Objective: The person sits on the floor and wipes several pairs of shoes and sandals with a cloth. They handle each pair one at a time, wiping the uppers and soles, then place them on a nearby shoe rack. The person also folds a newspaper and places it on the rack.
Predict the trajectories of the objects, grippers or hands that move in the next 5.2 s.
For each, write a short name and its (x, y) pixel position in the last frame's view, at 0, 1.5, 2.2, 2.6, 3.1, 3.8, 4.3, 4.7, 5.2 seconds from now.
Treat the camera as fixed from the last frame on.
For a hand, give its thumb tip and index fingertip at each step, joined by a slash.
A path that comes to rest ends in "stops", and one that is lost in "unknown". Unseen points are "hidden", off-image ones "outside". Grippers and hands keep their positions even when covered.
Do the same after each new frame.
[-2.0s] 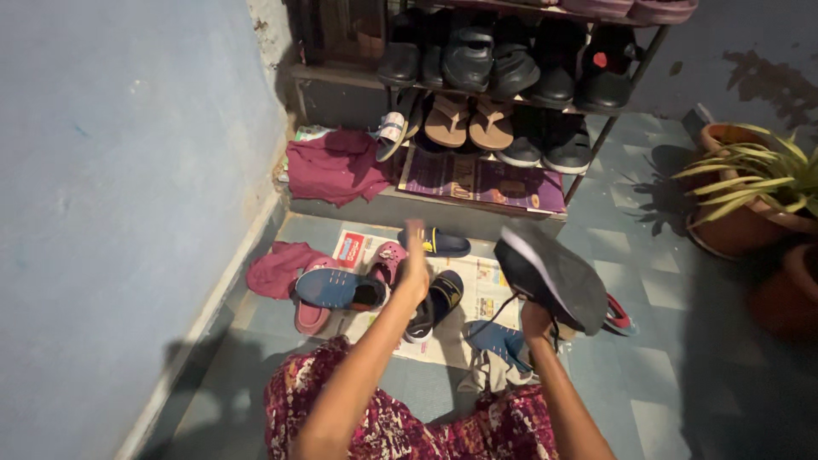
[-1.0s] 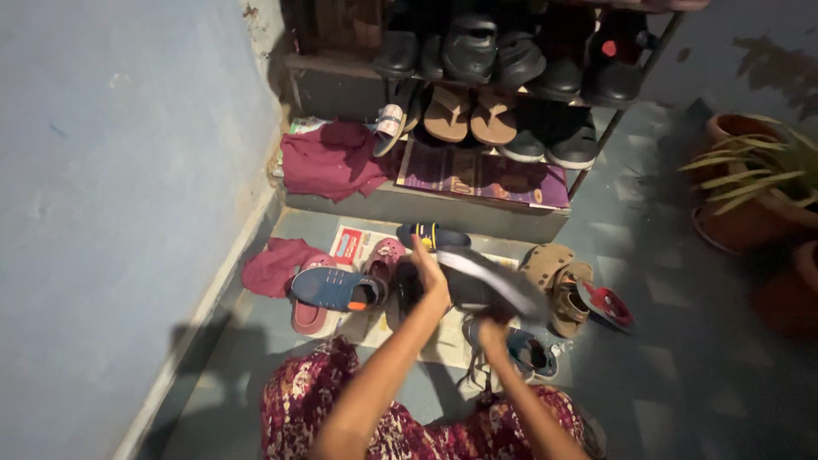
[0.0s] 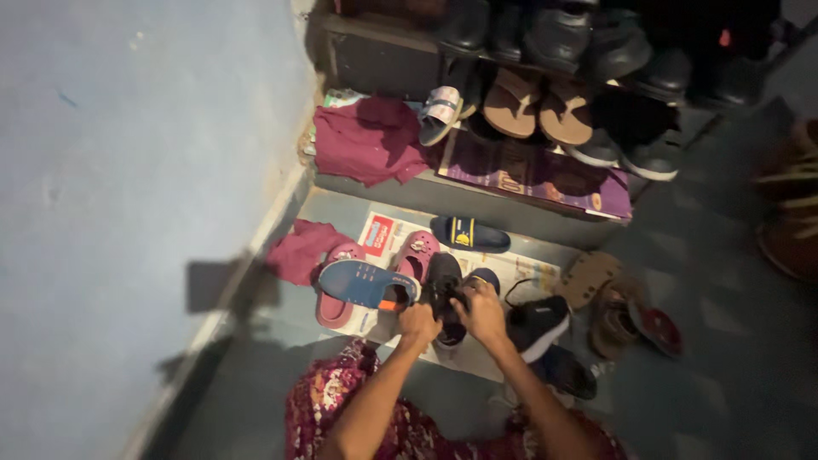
black sneaker with white sole: (445, 298) (474, 309) (543, 320) (601, 322) (618, 345) (519, 356) (508, 348) (505, 345) (504, 333)
left hand: (442, 320)/(426, 318) (463, 313)/(450, 311) (480, 320)/(475, 292) (506, 261)/(483, 221) (509, 284)/(482, 253) (476, 359)/(477, 334) (481, 349)/(478, 342) (473, 344)/(472, 337) (478, 342)/(477, 340)
right hand: (454, 302)/(460, 288) (491, 289)/(494, 279) (516, 321)/(519, 312) (538, 306)/(550, 301) (525, 331)/(528, 324) (484, 383)/(490, 353) (496, 350)/(494, 346) (478, 355)/(495, 348) (480, 353)/(487, 350)

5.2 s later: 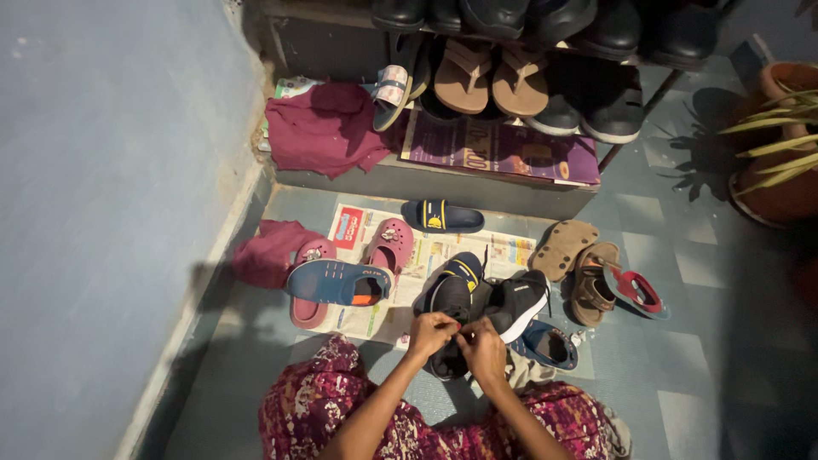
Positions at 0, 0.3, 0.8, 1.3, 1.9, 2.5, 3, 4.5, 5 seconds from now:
black sneaker with white sole: (519, 304) (519, 304) (519, 304) (519, 304) (519, 304) (519, 304) (519, 304) (477, 347) (473, 341)
black sneaker with white sole: (450, 326) (451, 326) (454, 326) (461, 327) (461, 326) (458, 327) (456, 324) (414, 334) (414, 334)
left hand: (459, 324)/(458, 322) (457, 325)/(456, 320) (441, 316)/(436, 309) (467, 322)/(466, 315) (466, 324)/(461, 320) (453, 330)/(457, 327) (457, 325)/(455, 329) (473, 327)/(465, 327) (472, 326)/(470, 323)
right hand: (459, 336)/(466, 331) (461, 336)/(467, 332) (483, 348)/(484, 344) (471, 331)/(467, 324) (467, 331)/(470, 320) (466, 339)/(463, 328) (463, 328)/(467, 324) (484, 354)/(497, 343) (499, 324)/(495, 322)

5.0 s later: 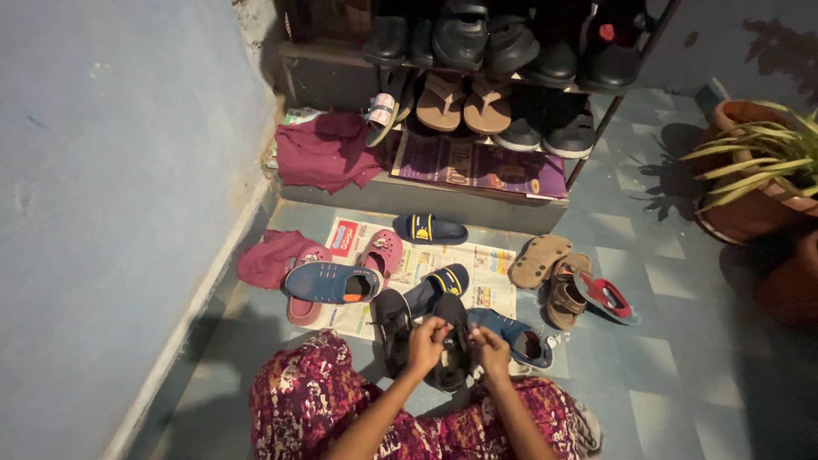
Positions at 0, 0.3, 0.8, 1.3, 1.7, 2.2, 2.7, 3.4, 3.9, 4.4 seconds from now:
left hand: (447, 327)/(446, 325) (453, 326)/(451, 324) (452, 335)/(452, 331) (456, 332)/(451, 334) (428, 338)/(426, 337) (443, 336)/(439, 327) (456, 315)/(450, 320) (450, 334)/(451, 332) (455, 333)/(455, 341) (441, 333)/(431, 330)
right hand: (473, 326)/(470, 326) (458, 335)/(462, 330) (461, 338)/(455, 330) (458, 339)/(456, 329) (474, 337)/(472, 344) (453, 334)/(456, 331) (453, 337)/(455, 326) (453, 335)/(460, 319) (450, 346)/(458, 346) (461, 351)/(465, 349)

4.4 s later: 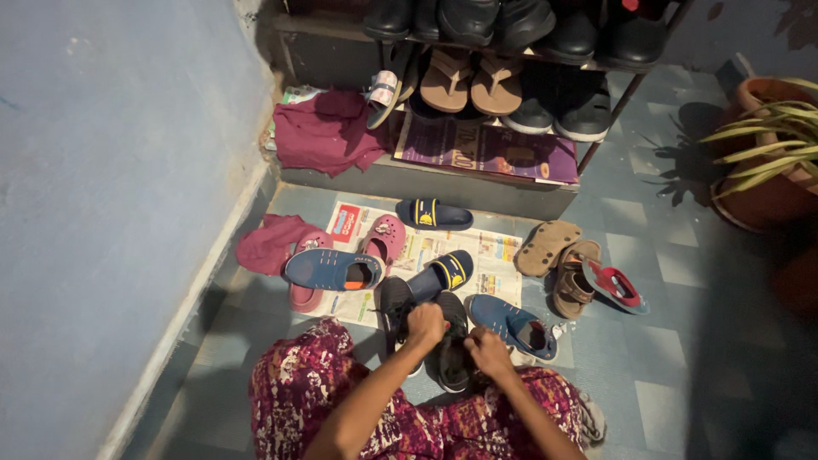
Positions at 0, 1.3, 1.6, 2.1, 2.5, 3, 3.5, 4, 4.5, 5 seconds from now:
black sneaker with white sole: (451, 342) (484, 312) (476, 316) (474, 313) (482, 305) (554, 198) (572, 171) (564, 166) stops
black sneaker with white sole: (399, 321) (439, 319) (435, 314) (432, 312) (438, 300) (493, 187) (525, 163) stops
left hand: (447, 319)/(436, 316) (449, 289)/(455, 290) (434, 314)/(402, 310) (461, 327)/(444, 336) (453, 329)/(429, 325) (488, 218)/(468, 212) (523, 174)/(501, 173) (512, 192)/(495, 186) (421, 251)/(413, 249) (358, 277)/(329, 275)
right hand: (466, 338)/(470, 336) (506, 320)/(499, 322) (495, 328)/(484, 334) (493, 330)/(485, 336) (500, 328)/(488, 331) (559, 235)/(551, 230) (573, 183)/(563, 183) (570, 194)/(551, 208) (469, 276)/(461, 273) (414, 288)/(408, 285)

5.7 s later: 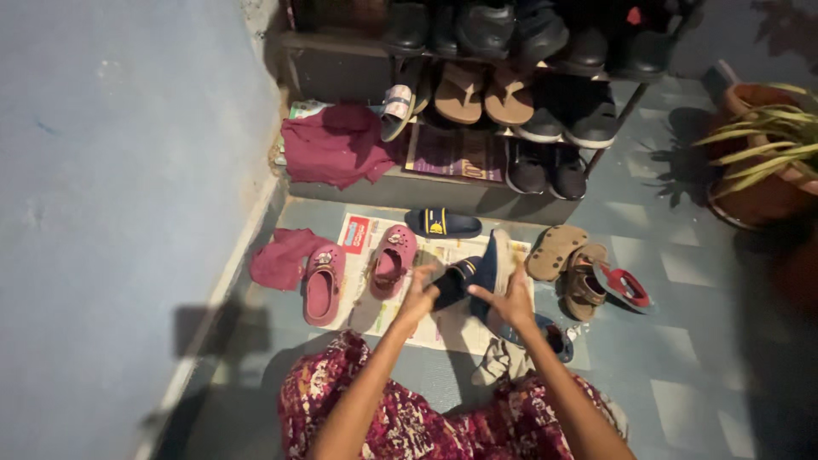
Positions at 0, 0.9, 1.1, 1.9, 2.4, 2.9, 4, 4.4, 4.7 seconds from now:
blue slip-on shoe: (492, 272) (469, 280) (470, 292) (426, 290) (426, 290) (426, 290) (426, 290) (421, 293) (420, 297)
blue slip-on shoe: (543, 337) (543, 337) (543, 337) (519, 326) (500, 291) (500, 273) (473, 332) (508, 335) (540, 307)
left hand: (434, 286)/(430, 266) (446, 267)/(465, 268) (470, 301)/(465, 299) (456, 310)/(440, 290) (515, 335)/(482, 296) (507, 292)/(473, 268) (461, 293)/(459, 300) (429, 303)/(415, 300) (405, 314)/(396, 309)
right hand: (473, 290)/(516, 254) (462, 294)/(496, 259) (487, 281)/(493, 279) (538, 320)/(549, 321) (525, 303)/(518, 293) (516, 289)/(512, 280) (524, 312)/(513, 303) (547, 316)/(541, 323) (581, 316)/(570, 322)

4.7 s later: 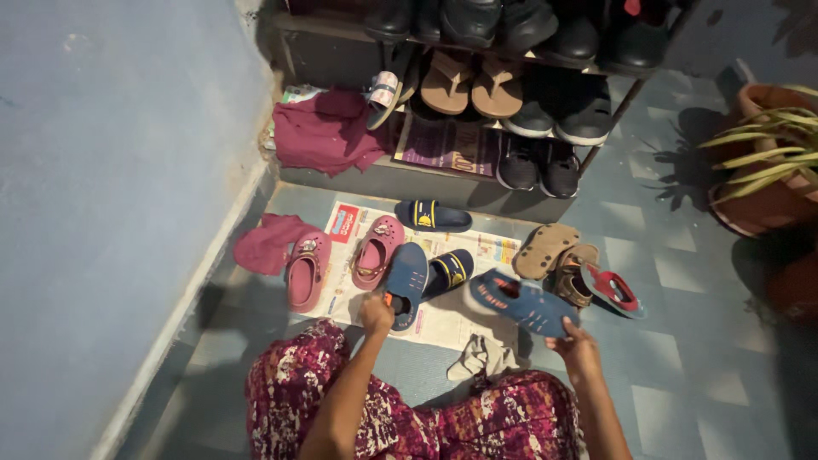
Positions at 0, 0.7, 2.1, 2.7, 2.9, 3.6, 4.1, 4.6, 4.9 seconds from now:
blue slip-on shoe: (405, 286) (445, 319) (445, 160) (458, 160) (457, 162) (464, 149) (476, 155) (471, 149) (471, 149)
blue slip-on shoe: (524, 304) (499, 307) (483, 156) (489, 144) (484, 150) (491, 142) (502, 136) (492, 150) (492, 150)
left hand: (390, 303)/(381, 298) (440, 290)/(425, 272) (439, 182)/(439, 186) (466, 179)/(466, 179) (461, 189)/(465, 188) (465, 149)/(458, 157) (477, 163)/(465, 155) (468, 226)/(455, 201) (439, 277)/(432, 261)
right hand: (565, 316)/(555, 321) (512, 340)/(504, 339) (486, 200)/(484, 199) (487, 185)/(485, 179) (486, 189)/(483, 186) (487, 178)/(489, 181) (480, 181)/(487, 190) (499, 264)/(495, 262) (483, 273)/(478, 272)

